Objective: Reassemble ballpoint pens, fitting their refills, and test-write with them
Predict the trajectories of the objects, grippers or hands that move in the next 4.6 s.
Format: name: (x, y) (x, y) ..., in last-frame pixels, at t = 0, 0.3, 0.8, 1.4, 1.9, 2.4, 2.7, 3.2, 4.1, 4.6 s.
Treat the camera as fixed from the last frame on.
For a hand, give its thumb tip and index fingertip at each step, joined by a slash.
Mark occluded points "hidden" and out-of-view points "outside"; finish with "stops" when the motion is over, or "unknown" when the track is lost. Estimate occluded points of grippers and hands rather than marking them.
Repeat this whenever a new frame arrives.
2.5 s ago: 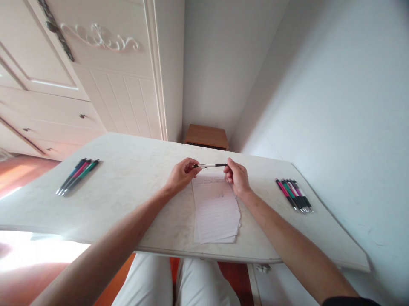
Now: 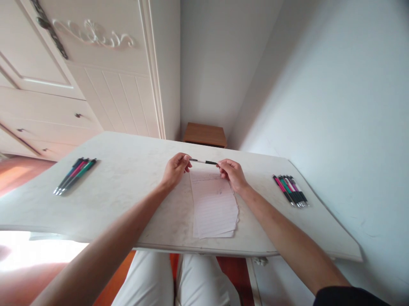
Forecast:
right hand: (218, 162)/(219, 168) (219, 163)/(219, 168) (219, 162)/(220, 167) (218, 163)/(218, 166) (218, 163)/(217, 166) (223, 160)/(221, 157) (228, 164)/(221, 162) (225, 165)/(222, 165) (229, 160)/(225, 157) (217, 163)/(215, 161)

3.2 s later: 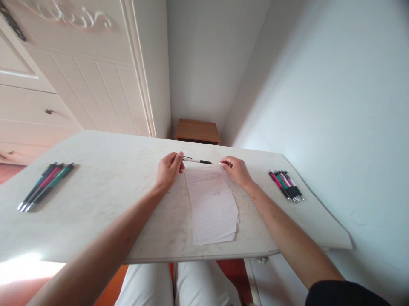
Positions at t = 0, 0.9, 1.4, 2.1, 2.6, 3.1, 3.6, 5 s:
white pen barrel with clip: (189, 160) (189, 161) (193, 161) (197, 163) stops
black pen grip section: (206, 162) (206, 163) (210, 165) stops
left hand: (183, 153)/(182, 167) (183, 153)/(182, 167) (186, 154)/(185, 168) (195, 163)/(194, 161) (189, 156)/(186, 175) (194, 162)/(193, 158) (188, 156)/(186, 160) (190, 158)/(189, 163)
right hand: (222, 164)/(218, 164) (225, 159)/(221, 155) (215, 163)/(211, 160) (211, 166)/(211, 173) stops

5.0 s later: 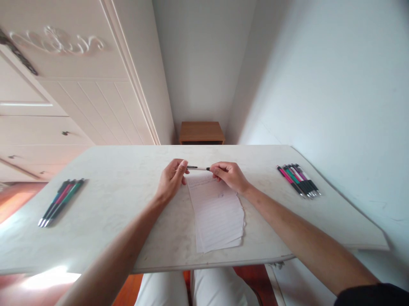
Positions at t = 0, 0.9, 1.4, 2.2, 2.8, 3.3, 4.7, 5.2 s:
white pen barrel with clip: (194, 167) (194, 170) (193, 172) (194, 169) (189, 163) (189, 170) (183, 172) (185, 173)
black pen grip section: (210, 169) (210, 169) (210, 170) (212, 167) (217, 163) (225, 160) (223, 165) (217, 167)
thin pen refill: hidden hidden hidden hidden (208, 162) (217, 160) (215, 166) (208, 169)
left hand: (187, 162)/(188, 166) (194, 167)/(188, 160) (185, 160)/(185, 180) (187, 162)/(187, 181) (182, 159)/(183, 168) (184, 165)/(185, 168) (180, 172)/(182, 173) (191, 175)/(192, 167)
right hand: (210, 168)/(209, 173) (210, 171)/(210, 171) (209, 172)/(210, 172) (211, 169)/(212, 169) (217, 165)/(219, 164) (225, 161)/(227, 161) (223, 166)/(224, 165) (217, 171)/(217, 168)

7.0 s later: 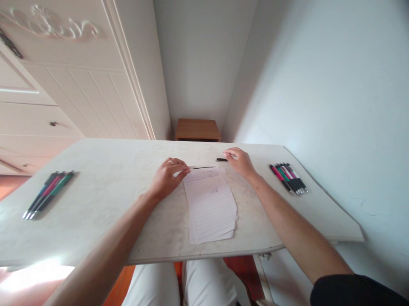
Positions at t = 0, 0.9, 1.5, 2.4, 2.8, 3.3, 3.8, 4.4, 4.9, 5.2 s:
white pen barrel with clip: (180, 168) (180, 168) (180, 168) (180, 168) (180, 168) (180, 168) (178, 169) (169, 162) (175, 165) (178, 167)
left hand: (189, 170)/(191, 171) (190, 170)/(192, 171) (189, 170)/(192, 169) (191, 163)/(193, 161) (173, 160)/(179, 156) (168, 163)/(173, 161) (179, 168)/(182, 168) (172, 162)/(177, 163) (179, 166)/(181, 166) (181, 168)/(183, 168)
right hand: (225, 153)/(221, 154) (213, 168)/(213, 169) (229, 157)/(227, 158) (225, 162)/(224, 164) (231, 152)/(230, 155) (234, 154)/(233, 158) (230, 153)/(228, 157) (193, 173)/(194, 173) (196, 167)/(195, 168) (197, 166)/(196, 167)

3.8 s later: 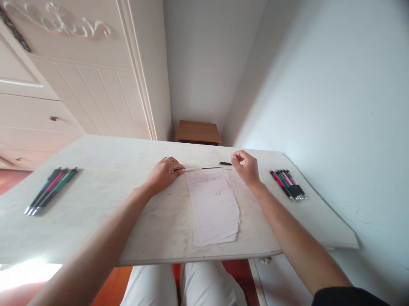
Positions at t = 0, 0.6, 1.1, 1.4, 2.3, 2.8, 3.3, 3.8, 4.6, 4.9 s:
white pen barrel with clip: (183, 170) (177, 163) (183, 167) (186, 169) (186, 168) (184, 167) (183, 170) stops
thin pen refill: (211, 168) (200, 171) (201, 167) (202, 168) (205, 168) (211, 168) stops
left hand: (183, 169)/(185, 170) (177, 163)/(181, 164) (184, 167)/(186, 167) (186, 169)/(187, 170) (186, 168)/(189, 168) (183, 167)/(186, 167) stops
right hand: (233, 157)/(232, 161) (197, 175)/(198, 175) (201, 169)/(199, 170) (202, 169)/(200, 169) (205, 169)/(201, 166) (228, 160)/(222, 159) (234, 162)/(230, 164) (225, 168)/(220, 168) (219, 168)/(215, 170) (218, 169)/(216, 172)

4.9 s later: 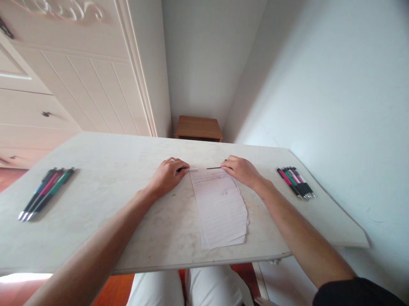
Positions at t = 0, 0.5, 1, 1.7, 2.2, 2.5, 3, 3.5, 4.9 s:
right hand: (223, 167)/(221, 170) (223, 167)/(222, 171) (222, 167)/(222, 171) (222, 165)/(218, 168) (220, 164)/(217, 166) (221, 162)/(218, 165) (220, 163)/(217, 166) (211, 172)/(207, 170) (214, 169)/(213, 170)

